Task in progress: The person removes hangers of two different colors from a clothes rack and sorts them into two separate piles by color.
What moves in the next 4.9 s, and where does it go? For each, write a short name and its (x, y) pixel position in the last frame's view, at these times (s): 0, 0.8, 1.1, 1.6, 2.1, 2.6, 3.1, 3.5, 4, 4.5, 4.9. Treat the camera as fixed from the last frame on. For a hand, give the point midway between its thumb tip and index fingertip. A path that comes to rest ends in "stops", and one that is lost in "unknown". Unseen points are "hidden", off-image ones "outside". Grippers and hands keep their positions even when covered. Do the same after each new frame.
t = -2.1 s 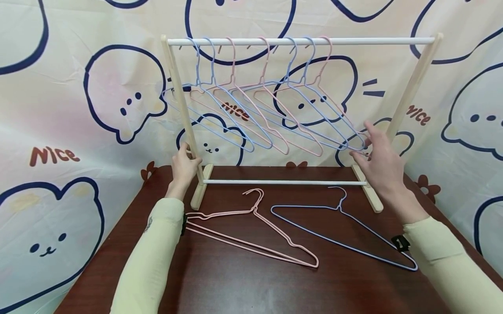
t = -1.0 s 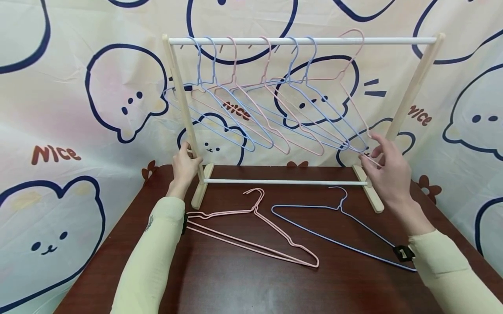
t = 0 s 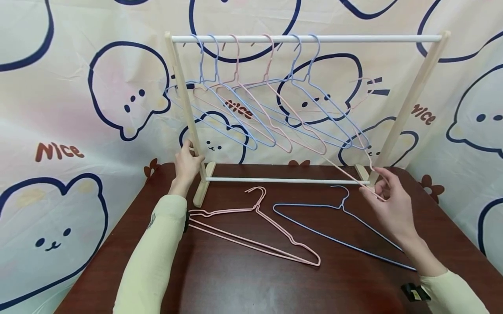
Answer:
pink wire hanger: (336, 142) (308, 173) (294, 187) (278, 200) (263, 216) (259, 224) (258, 228) stops
right hand: (363, 179) (338, 208) (327, 216) (313, 227) (299, 239) (295, 241) (299, 246) (306, 232) (321, 206) (336, 180) (347, 166)

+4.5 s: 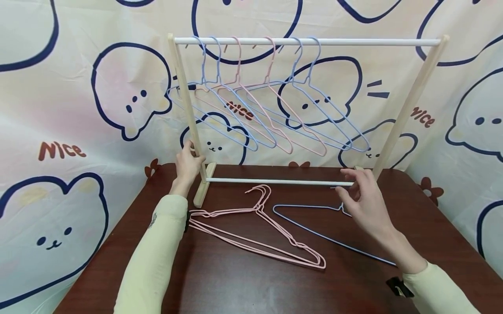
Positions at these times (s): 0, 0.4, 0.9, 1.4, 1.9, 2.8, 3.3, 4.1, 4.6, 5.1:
blue wire hanger: (311, 106) (311, 106) (311, 106) (311, 106) (312, 106) (332, 95) (346, 117) (360, 163) (347, 191) (347, 211)
right hand: (336, 181) (347, 167) (352, 149) (345, 140) (347, 133) (364, 135) (374, 156) (385, 191) (389, 216) (391, 235)

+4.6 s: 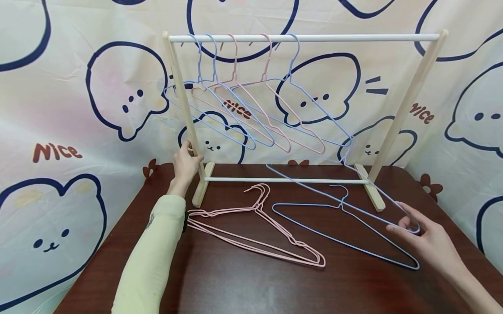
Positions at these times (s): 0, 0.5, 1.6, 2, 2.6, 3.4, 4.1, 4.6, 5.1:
blue wire hanger: (346, 189) (346, 209) (344, 224) stops
blue wire hanger: (293, 103) (293, 103) (293, 103) (293, 103) (293, 103) (293, 103) (293, 103) (293, 103) (311, 100)
right hand: (388, 214) (391, 233) (389, 248) (385, 231) (371, 195) (348, 154) (334, 135) (335, 134) (353, 136)

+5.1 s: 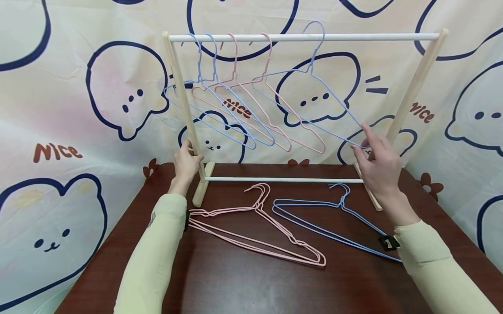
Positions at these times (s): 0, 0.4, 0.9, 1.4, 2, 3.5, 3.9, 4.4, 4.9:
blue wire hanger: (311, 99) (323, 103) (336, 109) (346, 104) (358, 110) (355, 195) (351, 209) (350, 216) (347, 221)
right hand: (353, 136) (363, 142) (376, 145) (389, 142) (406, 155) (413, 226) (410, 236) (408, 244) (399, 250)

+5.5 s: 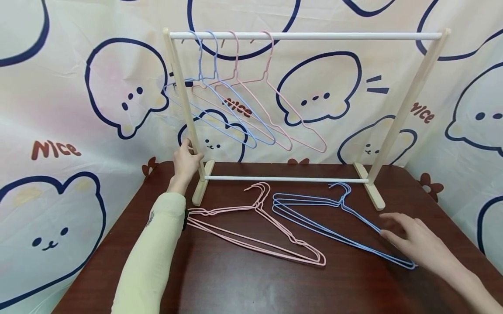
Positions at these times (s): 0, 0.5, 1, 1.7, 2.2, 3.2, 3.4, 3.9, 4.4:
pink wire hanger: (270, 104) (270, 104) (270, 104) (270, 104) (270, 104) (276, 100) (282, 100) (305, 102) (314, 118)
right hand: (374, 226) (363, 194) (348, 168) (326, 147) (310, 138) (322, 135) (329, 136) (347, 142) (358, 158)

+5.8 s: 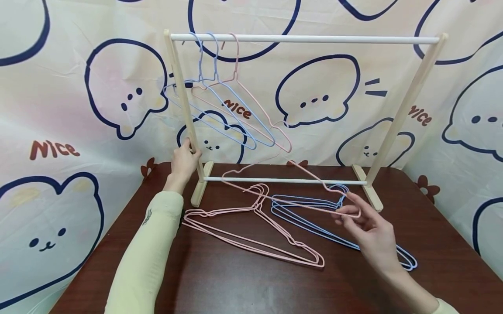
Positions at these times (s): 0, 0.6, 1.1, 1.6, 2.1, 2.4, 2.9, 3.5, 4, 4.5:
pink wire hanger: (284, 180) (265, 205) (256, 218) (257, 224) (256, 229) stops
right hand: (340, 205) (318, 219) (312, 230) (316, 242) (318, 251) (315, 238) (306, 211) (299, 182) (289, 155) (276, 142)

